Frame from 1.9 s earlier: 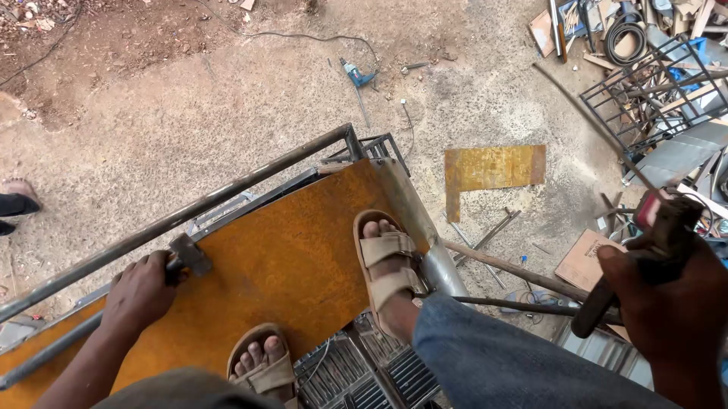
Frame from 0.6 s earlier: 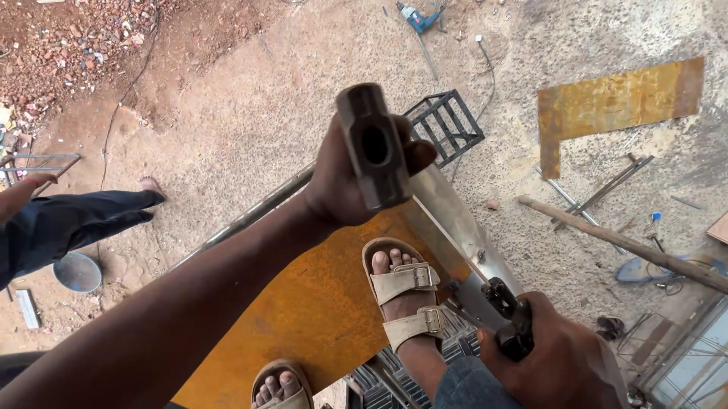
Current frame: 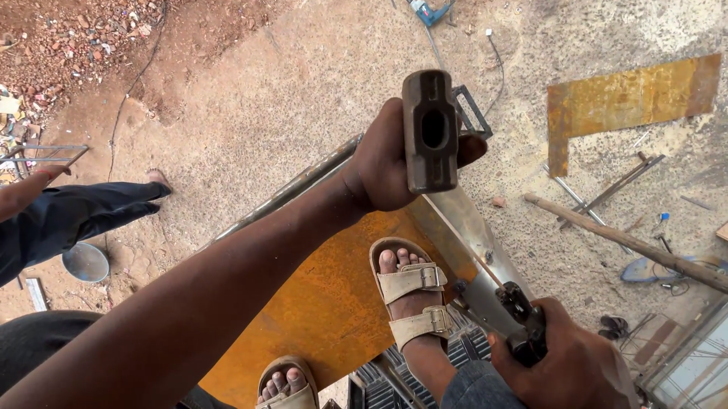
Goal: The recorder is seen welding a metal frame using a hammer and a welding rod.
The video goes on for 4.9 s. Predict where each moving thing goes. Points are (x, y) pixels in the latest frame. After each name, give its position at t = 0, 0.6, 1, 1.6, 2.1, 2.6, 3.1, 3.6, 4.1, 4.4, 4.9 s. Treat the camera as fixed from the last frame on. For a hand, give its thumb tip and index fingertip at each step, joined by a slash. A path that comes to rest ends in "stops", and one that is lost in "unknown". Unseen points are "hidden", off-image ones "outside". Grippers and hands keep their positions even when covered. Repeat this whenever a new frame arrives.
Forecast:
steel hammer with metal handle: (430, 133) (474, 94) (395, 84) (461, 141) (506, 107) (493, 87) (535, 96) (532, 93) (527, 93) (531, 91) (533, 92)
welding electrode holder with rod: (521, 318) (489, 304) (508, 300) (505, 301) (506, 302) (512, 314) (487, 300) stops
left hand: (474, 158)/(466, 149) (506, 121)/(494, 126) (443, 80)/(438, 85) (506, 158)/(479, 156) (514, 140)/(515, 131) (511, 127)/(507, 101) (538, 132)/(531, 126) (533, 130)/(521, 126) (530, 128)/(518, 128) (533, 128)/(524, 124) (537, 128)/(526, 124)
right hand: (494, 341)/(526, 316) (475, 325)/(505, 304) (481, 322)/(516, 302) (481, 322)/(516, 306) (482, 327)/(516, 307) (486, 335)/(524, 308) (472, 319)/(502, 297) (469, 318)/(503, 306) (468, 318)/(500, 301) stops

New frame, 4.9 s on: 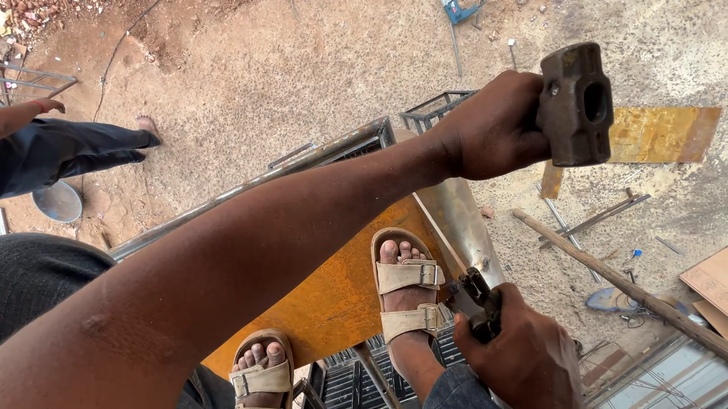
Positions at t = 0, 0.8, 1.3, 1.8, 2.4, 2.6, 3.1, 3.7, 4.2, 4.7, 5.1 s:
steel hammer with metal handle: (576, 106) (570, 107) (568, 106) (565, 109) (561, 108) (560, 107) (553, 109) (393, 73) (384, 189) (381, 174) (382, 157)
welding electrode holder with rod: (479, 301) (476, 298) (474, 296) (476, 295) (470, 291) (468, 291) (509, 292) (524, 296) stops
left hand: (572, 143)/(560, 137) (568, 145)/(562, 132) (565, 146)/(552, 138) (564, 147)/(557, 136) (561, 144)/(556, 130) (562, 144)/(557, 128) (549, 146)/(543, 136) (418, 86)/(395, 116) (384, 199)/(385, 162) (375, 191)/(376, 158) (378, 184)/(379, 156)
right hand: (457, 319)/(491, 306) (455, 313)/(489, 302) (457, 315)/(490, 304) (458, 318)/(492, 303) (452, 314)/(490, 296) (450, 312)/(486, 290) (477, 309)/(517, 303) (486, 307)/(518, 317) (493, 304)/(524, 307) (490, 303)/(517, 310) (487, 300)/(517, 315)

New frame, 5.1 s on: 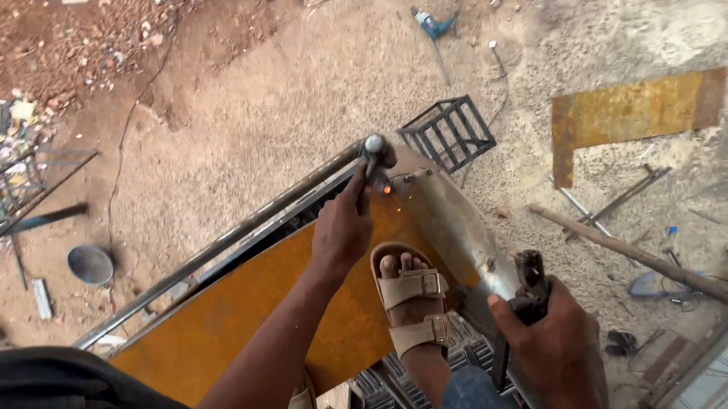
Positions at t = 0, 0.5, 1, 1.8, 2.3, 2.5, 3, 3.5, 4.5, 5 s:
steel hammer with metal handle: (367, 176) (348, 195) (349, 163) (338, 183) (330, 199) (338, 180) (322, 211) (348, 211) (325, 207) (343, 336)
welding electrode holder with rod: (530, 287) (525, 283) (517, 278) (523, 276) (523, 278) (526, 278) (479, 287) (523, 285) (480, 292) (461, 294)
left hand: (368, 202)/(366, 175) (346, 202)/(341, 185) (350, 182)/(348, 160) (344, 175)/(342, 170) (334, 191)/(337, 190) (344, 191)/(349, 185) (360, 208)/(351, 215) (362, 210)/(368, 174) (351, 217)/(344, 215) (395, 296)/(376, 306)
right hand: (491, 299)/(526, 310) (490, 299)/(521, 299) (482, 294)/(514, 300) (487, 295)/(518, 300) (487, 296)/(517, 302) (488, 297)/(520, 304) (451, 304)/(487, 296) (484, 300)/(520, 307) (454, 311)/(488, 295) (437, 309)/(468, 286)

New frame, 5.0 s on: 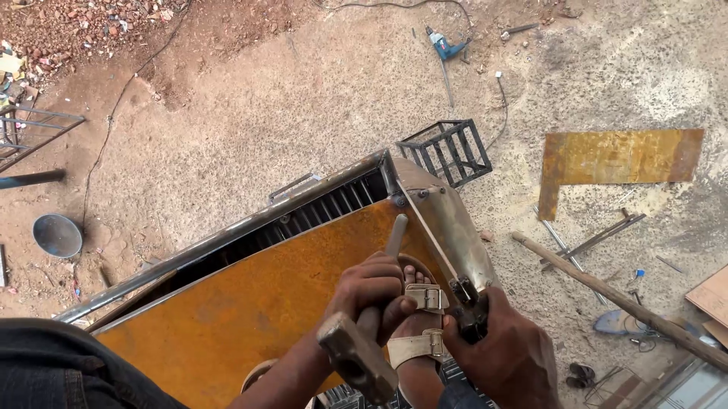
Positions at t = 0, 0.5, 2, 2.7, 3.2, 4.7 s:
left hand: (420, 298)/(393, 306) (411, 283)/(391, 300) (413, 280)/(404, 291) (413, 285)/(391, 299) (416, 283)/(398, 299) (417, 283)/(402, 296)

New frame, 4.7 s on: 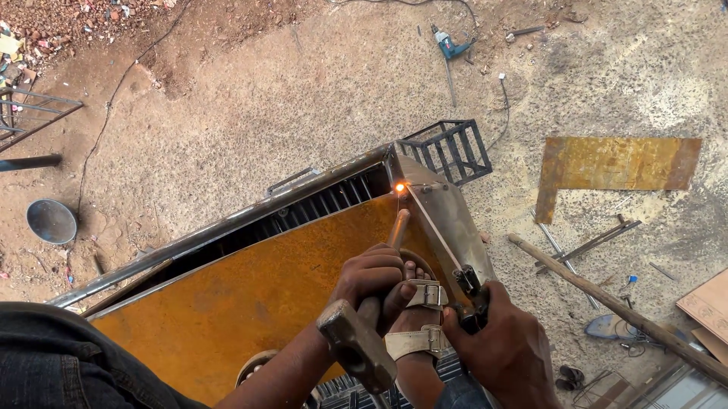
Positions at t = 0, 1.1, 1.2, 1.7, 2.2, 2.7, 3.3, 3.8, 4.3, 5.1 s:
steel hammer with metal handle: (362, 327) (362, 327) (364, 323) (366, 170) (371, 206) (358, 199) (365, 197) (355, 198) (325, 143) (329, 141)
welding electrode holder with rod: (471, 295) (496, 291) (513, 293) (579, 294) (577, 299) (577, 307) (560, 303) (494, 277) (465, 273) (459, 240)
left hand: (418, 281)/(402, 294) (418, 276)/(404, 291) (424, 267)/(413, 283) (363, 194)/(350, 181) (378, 220)/(389, 191) (349, 207)/(347, 174) (359, 208)/(364, 181) (348, 210)/(353, 198) (339, 152)/(337, 149) (342, 152)/(340, 149)
right hand: (444, 309)/(479, 304) (461, 300)/(496, 302) (477, 302)/(509, 307) (532, 293)/(551, 298) (531, 298)/(553, 305) (531, 305)/(547, 315) (514, 304)/(537, 316) (466, 299)/(501, 300) (442, 304)/(479, 291) (442, 275)/(485, 263)

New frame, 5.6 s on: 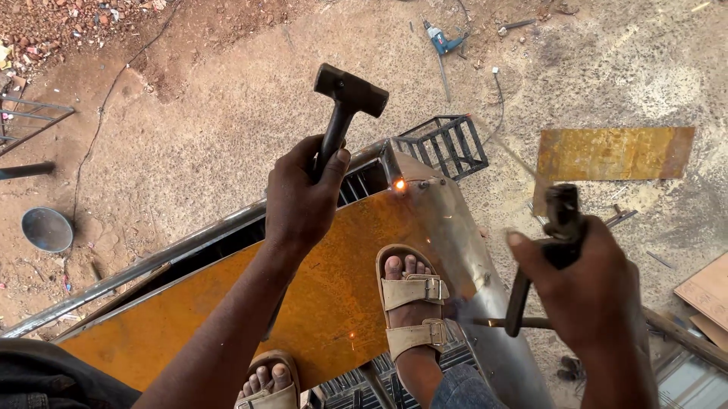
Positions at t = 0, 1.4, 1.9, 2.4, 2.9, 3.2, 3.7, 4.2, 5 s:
steel hammer with metal handle: (332, 139) (450, 405) (445, 396) (446, 389) (445, 388) (444, 385) (420, 348) (412, 348) (405, 342)
welding electrode holder with rod: (560, 227) (508, 391) (505, 383) (503, 381) (501, 378) (513, 373) (497, 342) (490, 337) (487, 331)
left hand: (345, 154)/(339, 151) outside outside/(468, 406) outside/(462, 396) outside/(458, 393) (495, 407)/(456, 394) (475, 341)/(440, 339) (468, 335)/(433, 330) (464, 325)/(431, 326)
right hand: (513, 239)/(551, 252) (491, 408)/(529, 400) (489, 401)/(525, 399) (487, 400)/(528, 398) (485, 401)/(525, 397) (498, 389)/(535, 392) (477, 355)/(510, 345) (476, 356)/(509, 337) (472, 356)/(506, 337)

